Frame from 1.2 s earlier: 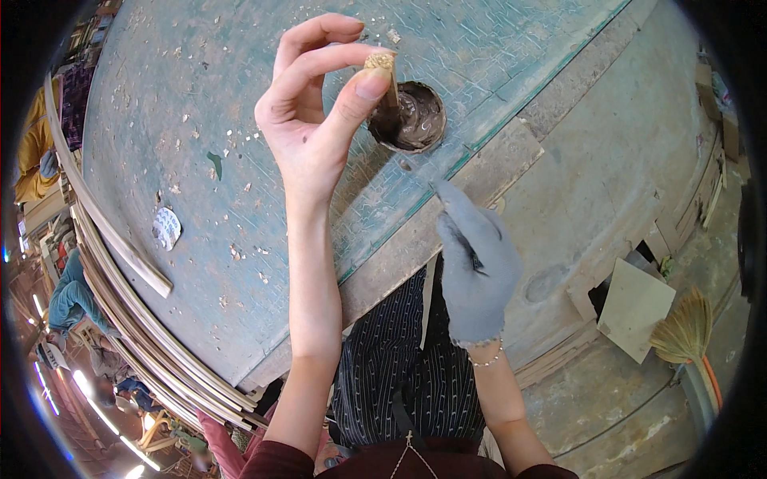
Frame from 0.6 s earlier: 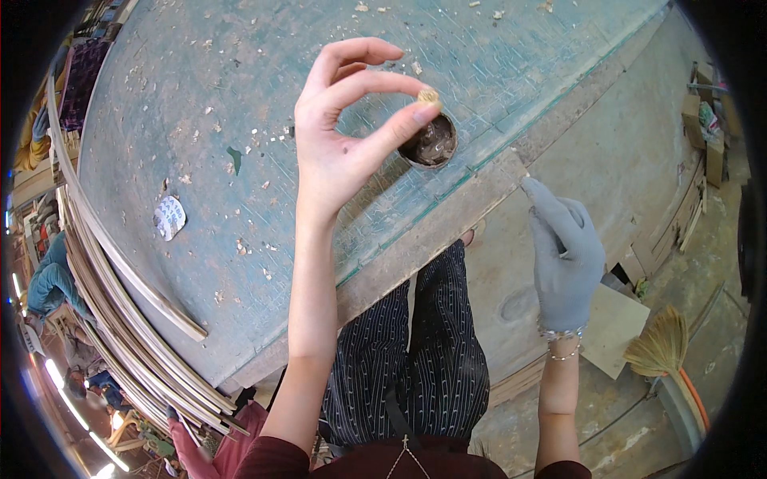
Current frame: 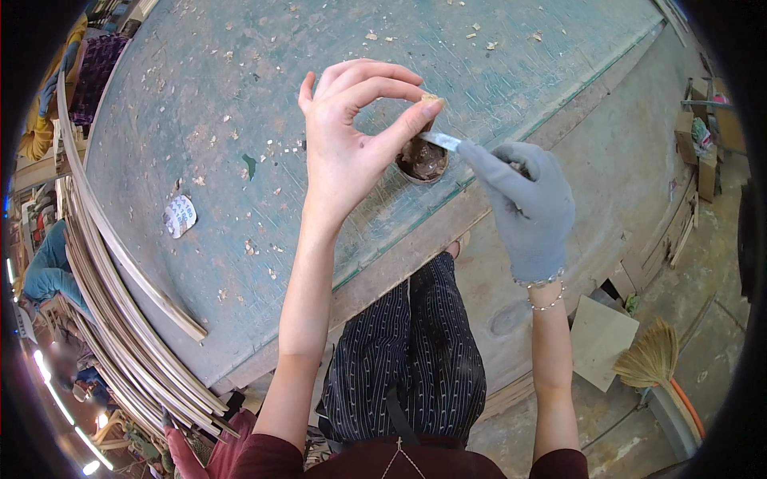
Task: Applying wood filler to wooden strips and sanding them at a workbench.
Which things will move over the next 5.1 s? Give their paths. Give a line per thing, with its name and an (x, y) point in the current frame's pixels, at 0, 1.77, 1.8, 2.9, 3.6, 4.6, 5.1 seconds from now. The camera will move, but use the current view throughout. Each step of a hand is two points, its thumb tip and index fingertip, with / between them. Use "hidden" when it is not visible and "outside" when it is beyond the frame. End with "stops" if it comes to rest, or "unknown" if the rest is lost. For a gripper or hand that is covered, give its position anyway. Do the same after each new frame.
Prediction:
wooden stirring stick: (424, 120) (426, 118) (427, 118) (383, 124) (394, 121) stops
thin metal knife: (448, 143) (450, 166) (450, 166) (439, 138) (447, 158) (418, 121) (444, 152)
left hand: (427, 110)/(415, 97) (423, 88)/(408, 80) (424, 88)/(408, 80) (356, 86)/(369, 94) (380, 83)/(377, 93) (370, 87)/(360, 94) (357, 95)/(353, 95)
right hand: (487, 180)/(470, 149) (486, 191)/(469, 166) (486, 193)/(469, 168) (476, 151)/(459, 132) (484, 162)/(463, 147) (460, 123)/(436, 112) (484, 144)/(465, 139)

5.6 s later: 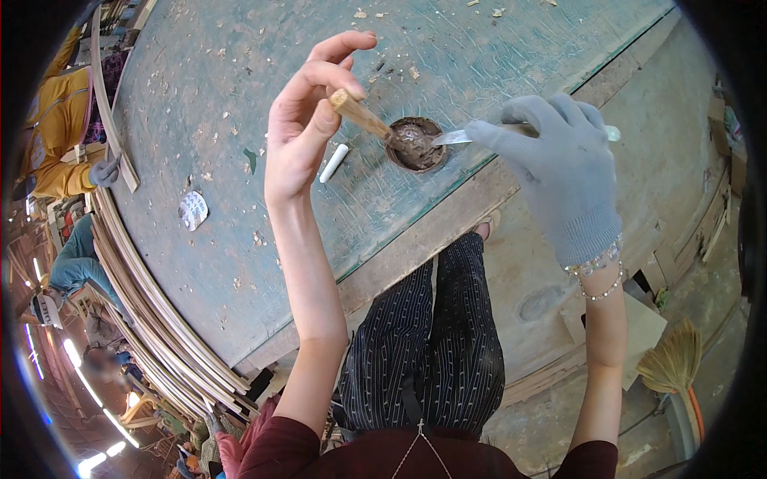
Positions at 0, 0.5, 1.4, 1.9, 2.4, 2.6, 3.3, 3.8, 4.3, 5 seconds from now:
wooden stirring stick: (372, 123) (379, 111) (391, 94) (399, 100) (400, 101) (401, 98) (388, 90) (377, 90) (382, 92) (386, 94)
thin metal knife: (461, 137) (474, 142) (440, 149) (431, 142) (434, 118) (432, 151) (440, 159) (424, 129) (425, 109) (416, 105)
left hand: (332, 121)/(352, 101) (374, 82)/(379, 64) (395, 53)/(387, 45) (411, 62)/(393, 51) (419, 64)/(397, 52) (416, 58)/(396, 48) (385, 47)/(376, 39) (345, 49)/(368, 41) (344, 51)/(371, 42) (354, 56)/(382, 42)
right hand: (505, 144)/(484, 136) (536, 178)/(508, 144) (506, 170)/(461, 144) (505, 166)/(456, 136) (508, 154)/(463, 118) (501, 176)/(456, 145) (511, 183)/(470, 156) (485, 128)/(447, 117) (491, 115)/(455, 98) (494, 108)/(450, 96)

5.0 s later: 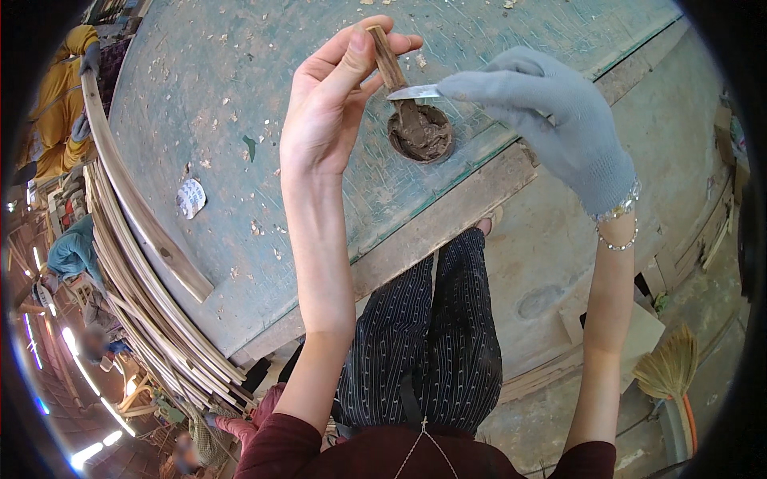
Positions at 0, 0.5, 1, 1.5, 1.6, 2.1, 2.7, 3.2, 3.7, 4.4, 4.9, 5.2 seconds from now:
wooden stirring stick: (393, 79) (388, 84) (390, 86) (386, 82) (384, 82) (390, 86) (377, 92) (359, 96) (368, 91) (358, 106) (366, 115) (345, 129)
thin metal knife: (424, 92) (440, 99) (445, 105) (443, 132) (446, 138) (428, 98) (492, 142) (441, 122) (416, 100) (436, 139) (401, 102) (407, 137)
left hand: (361, 37)/(391, 26) (343, 41)/(379, 28) (342, 47)/(378, 29) (347, 47)/(380, 30) (343, 48)/(375, 29) (353, 45)/(394, 30) (340, 49)/(381, 33) (312, 62)/(354, 40) (353, 52)/(336, 45) (302, 60)/(273, 62) (301, 40)/(268, 95) (247, 49)/(221, 121)
right hand: (506, 99)/(461, 84) (510, 110)/(471, 97) (508, 112)/(476, 98) (502, 131)/(469, 121) (505, 134)/(473, 124) (513, 110)/(469, 90) (556, 159)/(514, 136) (510, 156)/(483, 117) (482, 108)/(448, 89) (493, 132)/(463, 124) (470, 93)/(439, 78) (473, 115)/(437, 110)

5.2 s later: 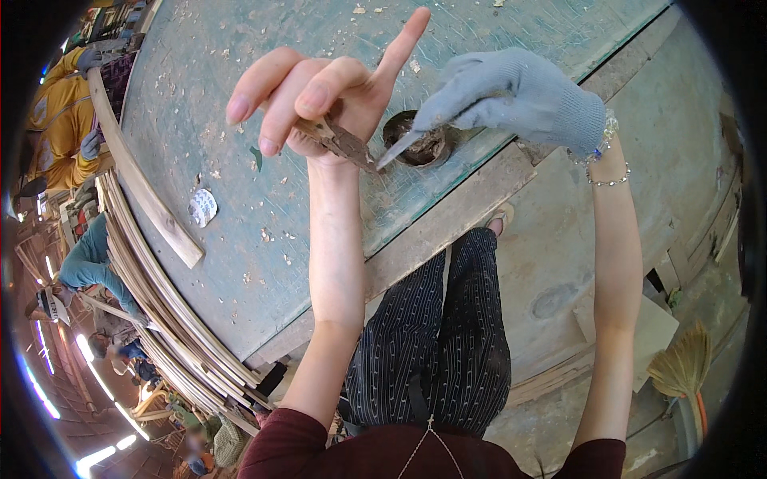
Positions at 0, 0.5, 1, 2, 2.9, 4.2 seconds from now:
wooden stirring stick: (338, 140) (346, 114) (356, 111) (361, 107) (360, 125) (461, 151)
thin metal knife: (403, 144) (451, 133) (452, 132) (405, 136) (532, 134) (638, 235)
left hand: (242, 72)/(225, 138) (277, 97)/(318, 76) (314, 74)/(328, 61) (330, 78)/(348, 65) (312, 108)/(328, 91) (450, 144)/(453, 140)
right hand: (465, 118)/(429, 115) (509, 145)/(484, 132) (527, 154)/(486, 121) (467, 128)/(426, 123) (554, 159)/(540, 129) (643, 246)/(639, 234)

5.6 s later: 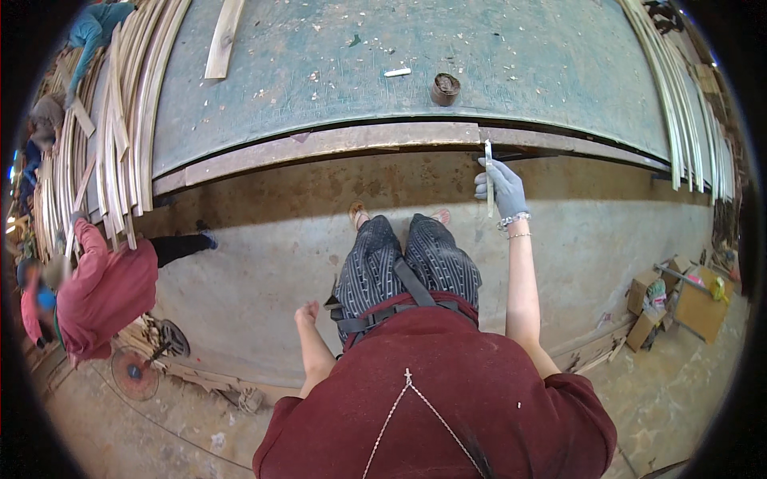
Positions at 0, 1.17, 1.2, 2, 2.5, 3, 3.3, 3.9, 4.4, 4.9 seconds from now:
thin metal knife: (489, 177) (500, 168) (501, 167) (484, 167) (486, 176) (490, 178) (493, 175) (358, 92) (348, 87) (346, 130)
rectangular piece of sandpaper: hidden hidden hidden hidden hidden (291, 151) (288, 161) (313, 112) (407, 73) (353, 107)
left hand: (306, 296)/(307, 298) (323, 206)/(324, 211) (325, 209)/(327, 215) (346, 190)/(341, 185) (347, 190)/(346, 186) (304, 142)/(276, 149) (293, 170)/(276, 192) (320, 132)/(314, 143) (371, 97)/(353, 114) (343, 146)/(344, 151)
right hand: (490, 166)/(480, 161) (503, 160)/(496, 149) (506, 164)/(499, 153) (487, 134)/(485, 133) (485, 134)/(487, 127) (488, 137)/(489, 128) (489, 136)/(491, 130) (362, 110)/(375, 86) (405, 80)/(399, 69) (364, 112)/(352, 96)

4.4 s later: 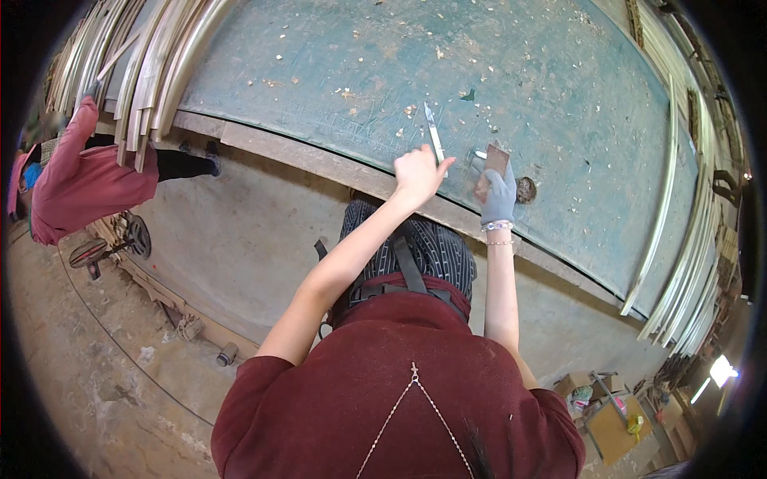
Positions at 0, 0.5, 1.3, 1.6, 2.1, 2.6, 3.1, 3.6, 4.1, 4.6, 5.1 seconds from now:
thin metal knife: (434, 134) (410, 179) (406, 181) (403, 184) (397, 172) (393, 181) (313, 135) hidden (38, 198) (109, 106) (140, 67)
small cup of brown wood filler: (524, 190) (524, 190) (524, 190) (524, 190) (524, 190) (524, 190) (524, 190) (520, 179) (435, 62) (440, 69) (435, 71)
rectangular piece of sandpaper: (495, 163) (430, 167) (425, 166) (420, 165) (397, 179) (410, 156) (410, 139) stops
left hand: (449, 159)/(423, 162) (400, 194)/(398, 196) (396, 195)/(395, 198) (397, 193)/(394, 196) (393, 191)/(393, 206) (392, 197)/(395, 207) (323, 162)/(343, 164) unknown
right hand: (489, 169)/(490, 150) (437, 177)/(436, 154) (425, 173)/(422, 154) (427, 174)/(422, 155) (408, 184)/(391, 165) (406, 170)/(392, 149) (481, 180)/(523, 151) (507, 179)/(554, 167) (413, 69)/(463, 46) (419, 68)/(454, 68) (413, 69)/(448, 66)

